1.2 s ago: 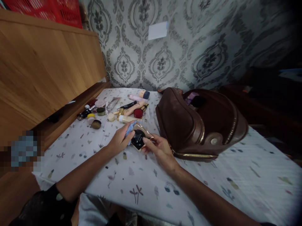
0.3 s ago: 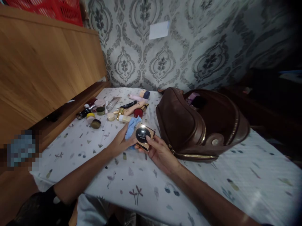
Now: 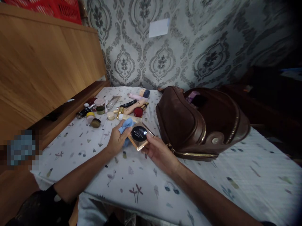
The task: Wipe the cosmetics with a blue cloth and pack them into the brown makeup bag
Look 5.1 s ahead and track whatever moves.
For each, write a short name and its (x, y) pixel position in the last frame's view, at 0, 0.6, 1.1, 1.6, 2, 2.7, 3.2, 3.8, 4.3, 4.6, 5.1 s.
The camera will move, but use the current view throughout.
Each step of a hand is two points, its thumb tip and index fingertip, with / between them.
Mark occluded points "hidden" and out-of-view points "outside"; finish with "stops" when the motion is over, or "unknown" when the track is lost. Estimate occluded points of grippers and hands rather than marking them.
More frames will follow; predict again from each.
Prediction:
gold and black square compact: (140, 136) (144, 134) (140, 131) (143, 138) (148, 135) (144, 132) (143, 143) (150, 138) (149, 145) (146, 138) (153, 134)
blue cloth: (126, 128) (133, 125) (127, 126) (140, 129) (144, 133) (130, 137) (131, 141) (143, 142) (134, 141) (131, 135) (135, 138)
left hand: (131, 126)/(132, 127) (139, 136)/(135, 120) (132, 125)/(130, 123) (139, 136)/(143, 123) (141, 141)/(146, 137) (133, 128)/(133, 127) (137, 131)/(135, 131) (144, 146)/(147, 145) (140, 136)/(142, 130) (136, 131)/(136, 126) (136, 134)/(137, 132)
right hand: (145, 135)/(143, 139) (146, 135)/(142, 134) (145, 135)/(144, 133) (148, 131)/(143, 132) (151, 129)/(146, 132) (148, 132)/(147, 127) (141, 146)/(135, 132) (150, 130)/(139, 137) (150, 139)/(140, 148) (153, 135)/(141, 135) (160, 132)/(152, 134)

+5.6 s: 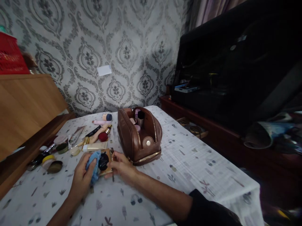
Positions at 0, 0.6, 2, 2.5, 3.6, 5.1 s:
gold and black square compact: (105, 162) (101, 156) (110, 136) (130, 114) hidden hidden
blue cloth: (94, 165) (95, 169) (112, 146) hidden hidden hidden
left hand: (97, 158)/(98, 158) (97, 150)/(97, 146) (106, 126)/(108, 128) (123, 127)/(130, 128) (119, 129)/(129, 128) (118, 130)/(128, 129)
right hand: (104, 164)/(106, 158) (101, 159)/(102, 154) (112, 142)/(109, 133) (130, 111)/(132, 112) (144, 124)/(141, 121) (141, 125)/(142, 123)

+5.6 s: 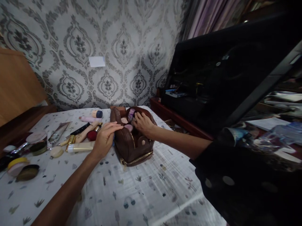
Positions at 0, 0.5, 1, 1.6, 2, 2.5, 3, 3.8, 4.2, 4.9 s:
blue cloth: hidden hidden hidden hidden (79, 157) (65, 152) hidden hidden hidden (19, 169)
small jar with yellow lid: (18, 166) (18, 166) (18, 166) (18, 166) (18, 166) (18, 166) (18, 166) (34, 157) (45, 156) hidden
dark green round jar: (39, 148) (39, 148) (39, 148) (39, 148) (39, 148) (39, 148) (39, 148) (51, 143) (53, 142) (53, 141)
small dark bottle with black cap: outside outside outside outside outside outside (5, 157) (37, 148) (39, 147) hidden
left hand: (114, 130)/(124, 129) (114, 130)/(124, 128) (114, 130)/(124, 127) (91, 145)/(99, 144) (73, 151)/(81, 149) (60, 148)/(66, 138) outside (20, 159)/(33, 151) (27, 156)/(39, 149) (49, 150)/(53, 151)
right hand: (136, 124)/(133, 121) (136, 125)/(134, 122) (131, 118)/(134, 122) (87, 178)/(86, 185) (82, 171)/(87, 179) (80, 175)/(88, 181) (80, 176)/(87, 182) (79, 176)/(88, 182) (78, 177)/(87, 182) (80, 176)/(88, 182)

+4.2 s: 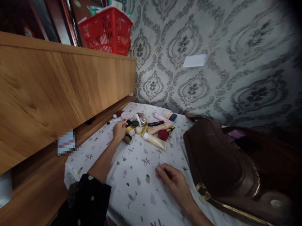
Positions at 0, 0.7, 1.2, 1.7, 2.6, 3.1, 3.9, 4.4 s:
blue cloth: hidden (117, 131) (119, 128) (121, 125) hidden hidden (116, 135) (161, 167)
slim white tube with black cap: hidden hidden (114, 121) (114, 121) (114, 121) (118, 120) (125, 120) (173, 147)
left hand: (122, 125)/(127, 124) (132, 128)/(132, 130) (135, 130)/(137, 130) (135, 122)/(139, 122) (131, 123)/(136, 122) (116, 120)/(118, 120) (124, 124)/(123, 125) (172, 154)/(168, 155)
right hand: (156, 166)/(158, 176) (157, 166)/(158, 176) (157, 167)/(158, 177) (157, 167)/(159, 177) (156, 167)/(159, 178) (157, 167)/(159, 178) (157, 168)/(159, 178) (168, 162)/(163, 157)

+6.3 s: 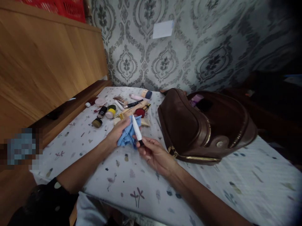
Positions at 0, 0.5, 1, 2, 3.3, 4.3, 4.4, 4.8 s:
blue cloth: (128, 134) (123, 132) (122, 133) (120, 135) (123, 126) (133, 138) stops
slim white tube with black cap: (137, 130) (133, 130) (138, 130) (137, 128) (141, 127) (148, 135) (147, 135) (154, 140)
left hand: (132, 116)/(136, 121) (129, 115)/(127, 118) (130, 121)/(130, 120) (128, 120)/(124, 122) (129, 121)/(127, 121) (142, 139)/(137, 137) (143, 140)/(138, 137) (141, 130)/(138, 134)
right hand: (141, 139)/(138, 140) (139, 140)/(141, 143) (149, 133)/(149, 137) (148, 135)/(149, 137) (154, 129)/(157, 131) (157, 130)/(155, 134) (156, 130)/(154, 132) (155, 130)/(152, 136)

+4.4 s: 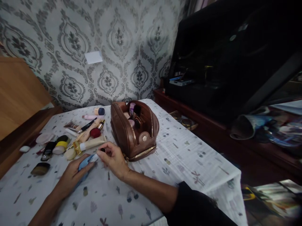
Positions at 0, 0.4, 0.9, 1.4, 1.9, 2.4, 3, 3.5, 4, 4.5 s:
blue cloth: (85, 164) (86, 166) (81, 163) (74, 162) (76, 149) (76, 139) (76, 130) (85, 156) (97, 156) (72, 155)
slim white tube with black cap: (94, 157) (98, 160) (98, 169) (89, 156) (93, 151) (95, 154) stops
black cosmetic tube: (88, 126) (88, 126) (88, 126) (88, 126) (88, 126) (93, 121) (79, 115) (90, 148) (88, 145) (84, 161)
left hand: (94, 162)/(93, 160) (90, 154)/(90, 158) (83, 151)/(84, 159) (71, 149)/(74, 150) (71, 145)/(70, 143) (94, 128)/(91, 124) (80, 121)/(78, 120) (89, 140)/(91, 140) (93, 153)/(96, 151) (75, 144)/(75, 149)
right hand: (95, 151)/(100, 151) (94, 152)/(100, 155) (81, 174)/(89, 176) (95, 159)/(99, 152) (96, 158)/(100, 145) (93, 160)/(97, 150) (93, 159)/(96, 153) (90, 160)/(93, 153) (89, 163)/(95, 157) (86, 173)/(88, 166)

